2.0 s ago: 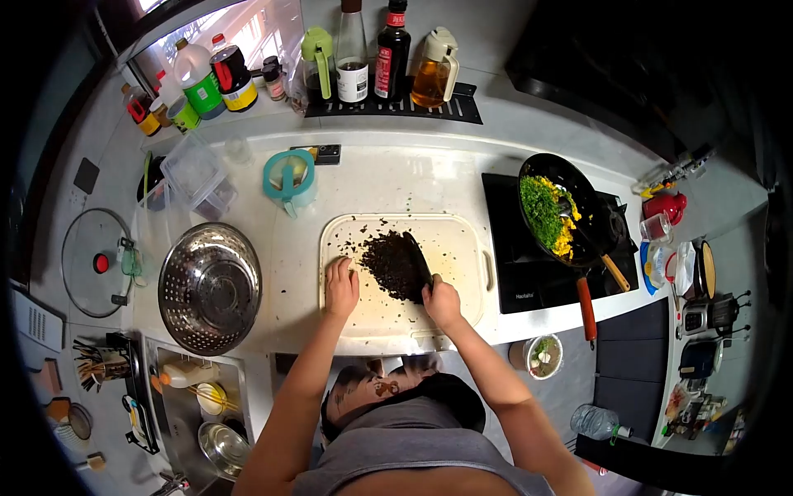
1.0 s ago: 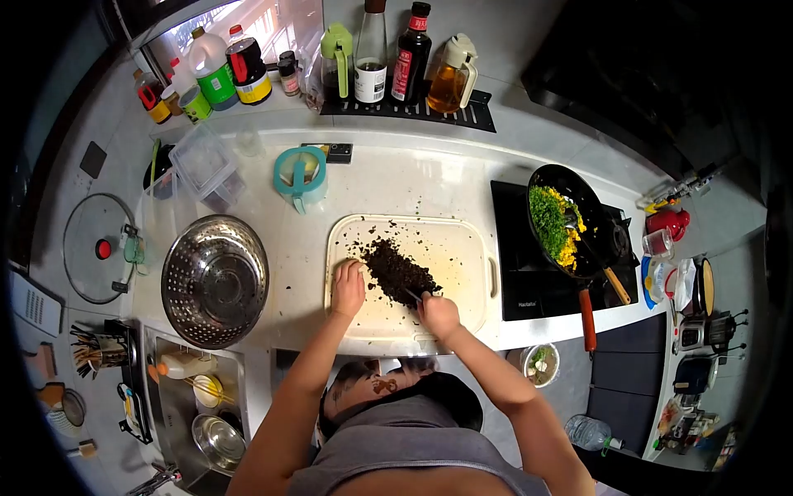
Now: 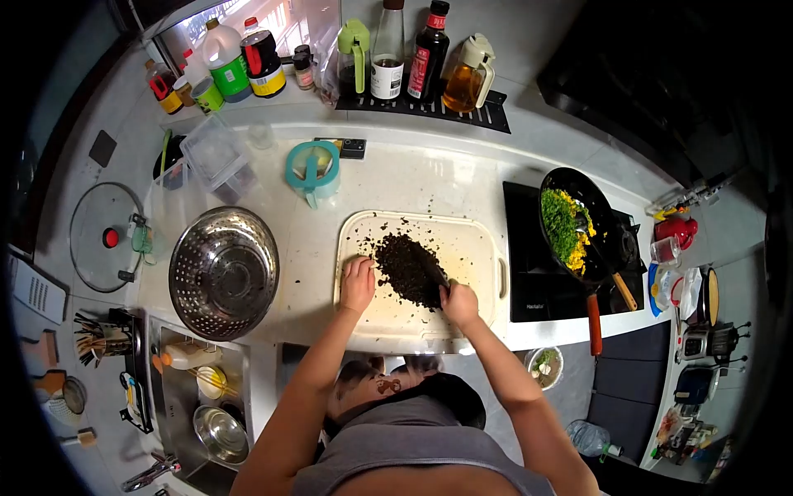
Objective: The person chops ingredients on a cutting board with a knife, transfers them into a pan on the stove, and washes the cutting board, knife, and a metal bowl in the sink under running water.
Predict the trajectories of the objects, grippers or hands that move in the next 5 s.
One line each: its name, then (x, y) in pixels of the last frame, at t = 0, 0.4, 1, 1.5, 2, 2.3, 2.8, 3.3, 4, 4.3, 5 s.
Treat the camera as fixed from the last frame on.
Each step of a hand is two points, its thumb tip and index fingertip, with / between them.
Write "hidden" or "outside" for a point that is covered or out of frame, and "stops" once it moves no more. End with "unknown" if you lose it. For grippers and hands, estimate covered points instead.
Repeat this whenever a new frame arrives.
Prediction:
black patterned cleaver: (434, 273) (386, 283) (384, 294) (403, 270) (415, 263) (433, 269) (451, 293) (455, 285) (453, 294) (454, 297) (470, 299)
left hand: (370, 269)/(370, 262) (352, 278)/(353, 272) (350, 275)/(351, 271) (350, 275)/(351, 271) (352, 276)/(353, 271) (407, 278)/(395, 258) (439, 273)/(416, 236) (423, 247)/(395, 227) (455, 273)/(424, 242) (413, 259)/(390, 235) (425, 307)/(412, 266)
right hand: (442, 287)/(449, 291) (402, 302)/(410, 303) (401, 312)/(410, 313) (417, 289)/(424, 294) (420, 279)/(430, 286) (446, 268)/(440, 287) (465, 289)/(460, 315) (477, 308)/(477, 298) (464, 312)/(462, 301) (484, 320)/(481, 310) (470, 318)/(470, 327)

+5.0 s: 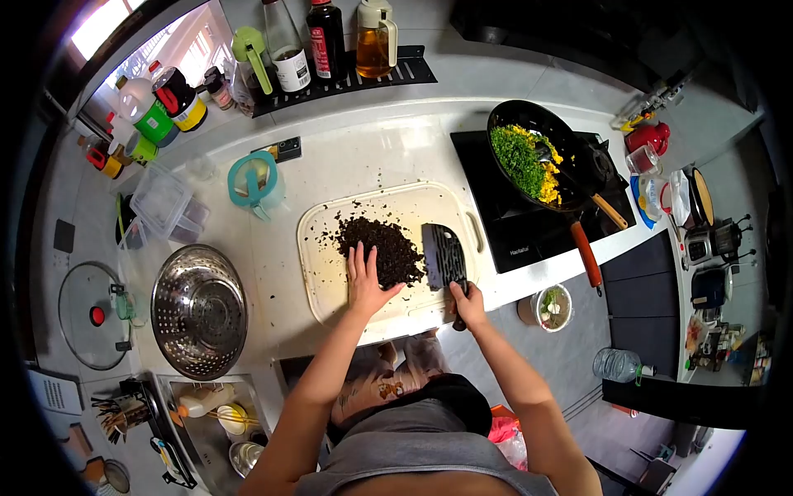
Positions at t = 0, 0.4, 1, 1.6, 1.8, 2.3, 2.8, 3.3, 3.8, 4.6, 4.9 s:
black patterned cleaver: (446, 263) (417, 264) (418, 258) (519, 182) (559, 178) (569, 174) (577, 176) (519, 174) (429, 220) (388, 232) (438, 192)
pile of chopped black fungus: (382, 249) (375, 243) (375, 238) (491, 148) (531, 143) (534, 149) (522, 148) stops
left hand: (401, 284)/(374, 248) (421, 271)/(402, 239) (424, 261)/(419, 243) (528, 181)/(526, 162) (560, 166)/(559, 150) (555, 141)/(550, 135) (545, 142)/(539, 135) (460, 177)/(459, 168) (331, 245)/(307, 238) (386, 226)/(373, 213) (436, 183)/(425, 166)
right hand: (451, 283)/(455, 291) (422, 281)/(424, 293) (427, 274)/(417, 290) (527, 197)/(513, 210) (563, 179)/(551, 192) (579, 179)/(572, 195) (589, 184)/(580, 195) (535, 190)/(533, 205) (444, 230)/(446, 245) (397, 248)/(399, 261) (444, 209)/(444, 226)

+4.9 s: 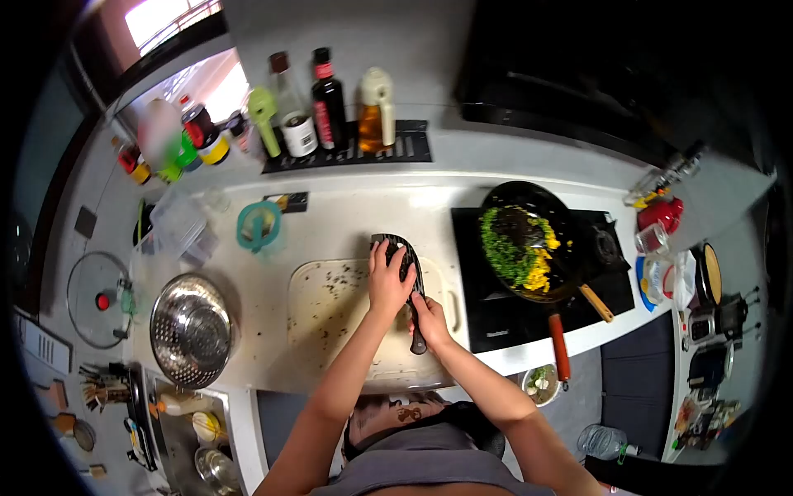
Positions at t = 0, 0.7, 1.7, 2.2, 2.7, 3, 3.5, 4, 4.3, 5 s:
black patterned cleaver: (413, 275) (563, 263) (476, 261) (441, 293) (399, 282) (355, 299) (438, 292) (424, 308) (443, 307) (398, 325)
left hand: (411, 266)/(403, 249) (555, 228)/(550, 224) (402, 269)/(400, 260) (322, 290)/(298, 277) (359, 319)/(345, 290) (318, 318)/(288, 301) (318, 292)/(298, 271) (337, 287)/(319, 262) (368, 304)/(362, 270) (386, 333)/(358, 307)
right hand: (415, 292)/(413, 307) (570, 272)/(562, 285) (491, 276)/(489, 292) (452, 308)/(450, 321) (413, 292)/(417, 307) (374, 305)/(383, 314) (452, 307)/(452, 321) (440, 323)/(441, 335) (457, 323)/(456, 335) (414, 339)/(415, 350)

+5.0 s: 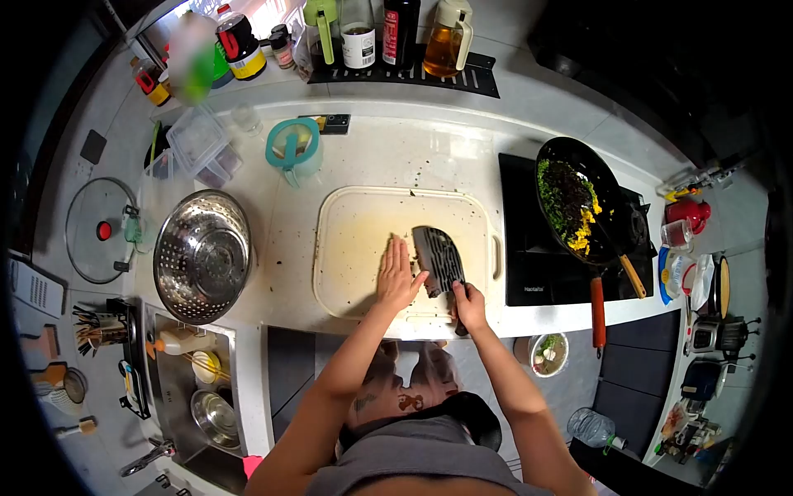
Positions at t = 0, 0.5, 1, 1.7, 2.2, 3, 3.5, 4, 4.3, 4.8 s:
black patterned cleaver: (440, 264) (466, 269) (435, 258) (594, 234) (630, 224) (618, 219) (569, 190) (480, 207) (471, 224) (473, 233)
left hand: (428, 271)/(399, 239) (416, 259)/(385, 223) (443, 258)/(414, 231) (596, 214)/(596, 186) (584, 182)/(576, 167) (579, 173)/(564, 145) (460, 175)/(457, 171) (412, 194)/(408, 191) (404, 199)/(402, 198) (449, 190)/(446, 187)
right hand: (456, 282)/(453, 294) (479, 286)/(474, 300) (442, 279)/(441, 292) (594, 234)/(579, 246) (633, 240)/(623, 251) (619, 258)/(617, 241) (575, 235)/(576, 216) (491, 241)/(493, 226) (478, 244)/(476, 244) (499, 248)/(505, 236)

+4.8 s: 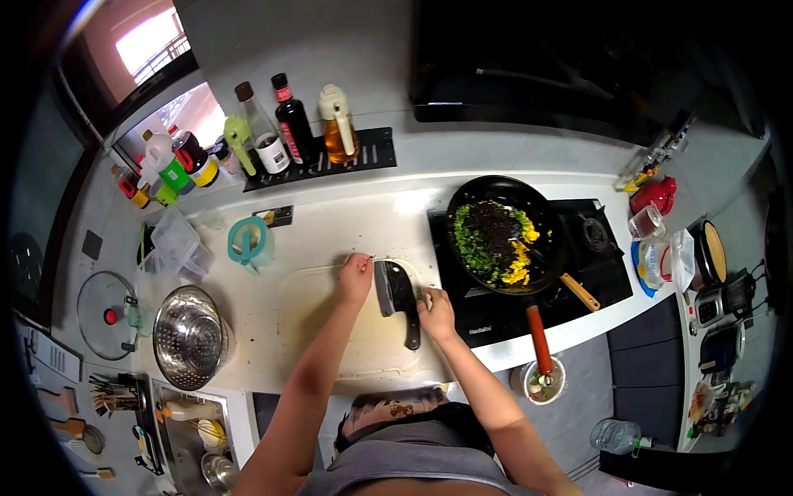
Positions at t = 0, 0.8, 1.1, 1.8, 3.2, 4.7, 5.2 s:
black patterned cleaver: (396, 294) (396, 294) (396, 294) (385, 294) (265, 494) outside outside
cream plastic cutting board: (354, 322) (354, 322) (354, 322) (355, 319) (305, 462) (217, 490) outside
left hand: (369, 260)/(367, 259) (461, 252)/(456, 251) (377, 311)/(370, 307) (396, 333)/(379, 326) (289, 494)/(284, 495) outside outside
right hand: (421, 302)/(426, 290) (473, 283)/(474, 267) (429, 308)/(429, 297) (438, 314)/(443, 308) (353, 471)/(348, 470) outside outside

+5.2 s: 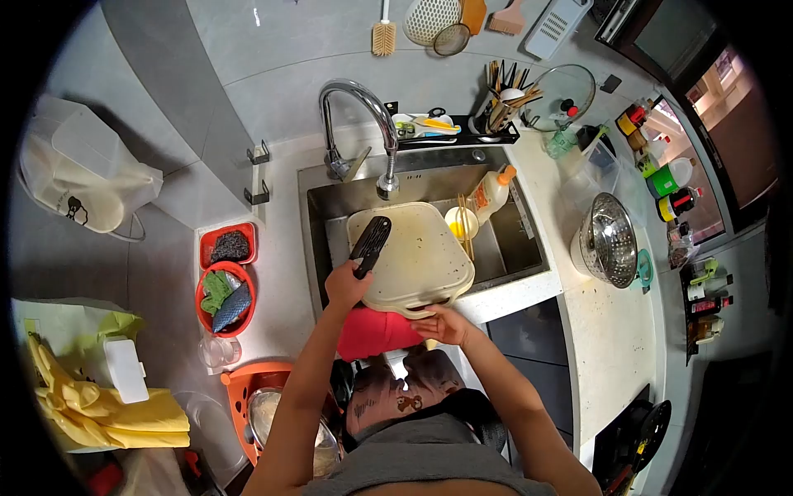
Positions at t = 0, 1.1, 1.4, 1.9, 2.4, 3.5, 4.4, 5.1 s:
black patterned cleaver: (370, 246) (412, 228) (404, 229) (411, 226) (412, 242) (424, 233) (495, 247) (411, 104)
chrome pull-out faucet spray head: (388, 186) (388, 186) (391, 187) (396, 197) (403, 201) (393, 207) (416, 207) (388, 195)
left hand: (369, 274)/(356, 271) (356, 164)/(359, 170) (393, 193)/(391, 179) (397, 198)/(395, 188) (403, 198)/(400, 190) (397, 200)/(392, 194) (413, 196)/(412, 195) (387, 197)/(384, 184)
right hand: (427, 304)/(415, 314) (413, 242)/(404, 243) (404, 237)/(396, 237) (406, 238)/(407, 233) (422, 260)/(416, 253) (430, 241)/(421, 241) (493, 258)/(496, 259) (438, 133)/(443, 125)

